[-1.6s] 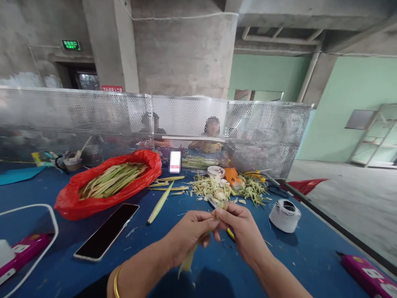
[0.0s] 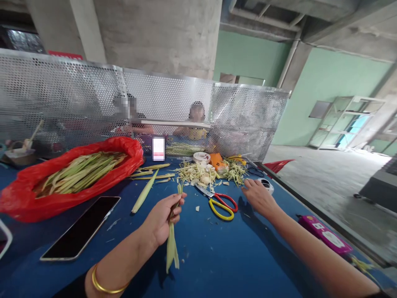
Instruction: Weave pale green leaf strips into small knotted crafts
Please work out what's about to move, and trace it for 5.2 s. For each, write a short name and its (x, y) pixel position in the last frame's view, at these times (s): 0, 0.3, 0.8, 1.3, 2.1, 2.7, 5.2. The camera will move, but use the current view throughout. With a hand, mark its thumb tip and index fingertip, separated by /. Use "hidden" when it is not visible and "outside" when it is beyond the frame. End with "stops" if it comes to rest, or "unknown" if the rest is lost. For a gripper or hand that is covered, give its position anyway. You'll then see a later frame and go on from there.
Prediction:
bunch of pale green leaf strips: (172, 232) (172, 234) (174, 239) (176, 245) (193, 276) (191, 279) (160, 233)
scissors with red and yellow handles: (217, 202) (217, 202) (217, 202) (217, 202) (217, 202) (235, 187) (218, 231)
length of thin white thread: hidden hidden (251, 163) (289, 201) (224, 228) (229, 221) (183, 218)
left hand: (181, 195)/(185, 197) (182, 197)/(186, 199) (186, 202)/(190, 203) (193, 208)/(196, 209) (212, 235)/(215, 239) (210, 236)/(214, 239) (175, 199)/(177, 198)
right hand: (247, 191)/(245, 195) (244, 187)/(243, 191) (259, 167)/(257, 171) (321, 195)/(314, 196) (233, 217)/(227, 215) (237, 196)/(230, 183) unknown

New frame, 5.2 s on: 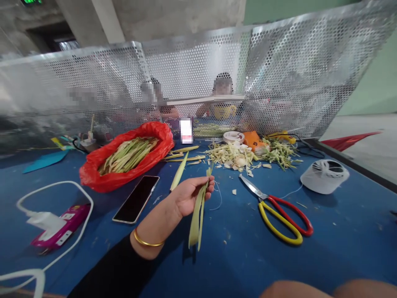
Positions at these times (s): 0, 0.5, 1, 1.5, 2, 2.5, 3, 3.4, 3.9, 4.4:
bunch of pale green leaf strips: (198, 211) (200, 213) (201, 212) (202, 211) (204, 209) (203, 209) (201, 209) (215, 203) (213, 191) (212, 183)
length of thin white thread: (220, 199) (221, 199) (220, 193) (220, 186) (224, 183) (222, 186) (223, 182) (228, 197) (225, 183) (215, 187)

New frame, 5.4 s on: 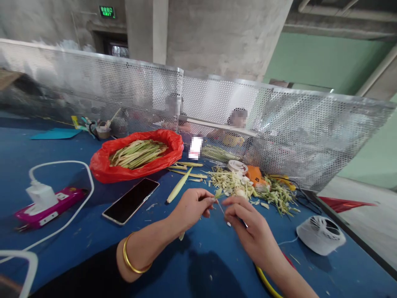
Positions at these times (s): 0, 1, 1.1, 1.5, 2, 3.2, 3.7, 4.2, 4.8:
bunch of pale green leaf strips: (208, 201) (228, 211) (216, 199) (212, 202) (176, 217) (226, 208) (217, 200) (230, 249) (220, 201)
length of thin white thread: (221, 209) (227, 212) (224, 206) (216, 209) (218, 213) (225, 211) (218, 208) (229, 231) hidden
left hand: (216, 200)/(217, 205) (225, 213)/(227, 219) (219, 200)/(220, 205) (215, 202)/(218, 204) (216, 211)/(221, 218) (224, 211)/(225, 217) (215, 203)/(218, 206) (227, 242)/(228, 251) (220, 203)/(220, 206)
right hand: (229, 215)/(229, 226) (231, 208)/(234, 218) (228, 210)/(232, 221) (223, 220)/(223, 232) (224, 220)/(222, 233) (229, 214)/(232, 222) (225, 222)/(221, 233) (230, 211)/(232, 223) (224, 219)/(222, 229)

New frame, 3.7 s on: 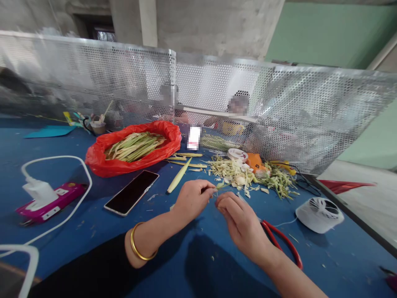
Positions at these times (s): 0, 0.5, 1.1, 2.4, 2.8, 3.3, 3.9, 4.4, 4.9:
bunch of pale green leaf strips: (216, 188) (229, 232) (218, 189) (210, 254) (211, 250) (212, 254) (206, 259) stops
length of thin white thread: (216, 195) (228, 216) hidden (229, 214) (226, 213) (224, 212) (223, 222) (223, 217) (218, 215)
left hand: (214, 190)/(217, 193) (226, 226)/(228, 234) (218, 190)/(219, 194) (226, 216)/(229, 218) (226, 214)/(229, 215) (223, 214)/(222, 212) (218, 219)/(220, 216) (221, 218)/(221, 221) (216, 213)/(218, 216)
right hand: (223, 208)/(220, 218) (229, 198)/(231, 208) (223, 205)/(221, 215) (232, 211)/(234, 222) (230, 215)/(229, 220) (227, 216)/(225, 221) (228, 222)/(227, 226) (228, 215)/(226, 219) (228, 221)/(215, 218)

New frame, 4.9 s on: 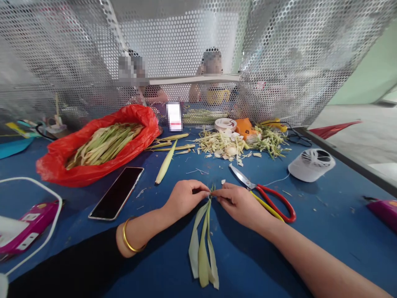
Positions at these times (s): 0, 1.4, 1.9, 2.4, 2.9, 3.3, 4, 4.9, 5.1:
left hand: (208, 193)/(210, 195) (218, 195)/(217, 199) (217, 194)/(216, 199) (217, 195)/(214, 200) (218, 192)/(215, 196) (215, 193)/(214, 192) (209, 191)/(214, 194) (210, 189)/(213, 190) (208, 186)/(212, 182)
right hand: (222, 197)/(208, 198) (219, 189)/(224, 193) (219, 188)/(220, 193) (214, 185)/(215, 190) (221, 194)/(221, 197) (218, 198)/(218, 201) (222, 195)/(214, 192) (224, 195)/(220, 196) (228, 198)/(224, 202)

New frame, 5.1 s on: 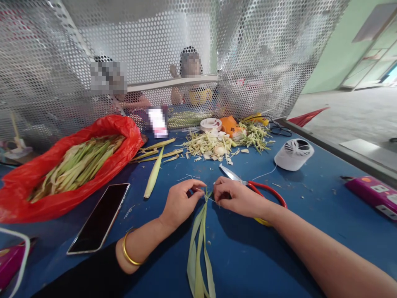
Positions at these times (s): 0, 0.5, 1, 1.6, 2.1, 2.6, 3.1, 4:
left hand: (201, 192)/(205, 188) (202, 193)/(205, 195) (203, 190)/(202, 195) (204, 195)/(201, 201) (207, 200)/(207, 202) (210, 199)/(207, 199) (210, 196)/(207, 196) (200, 197)/(206, 199)
right hand: (223, 202)/(219, 207) (218, 207)/(218, 209) (212, 205)/(214, 207) (214, 207)/(215, 213) (207, 199)/(210, 203) (213, 193)/(207, 193) (210, 200)/(212, 203) (213, 199)/(207, 198)

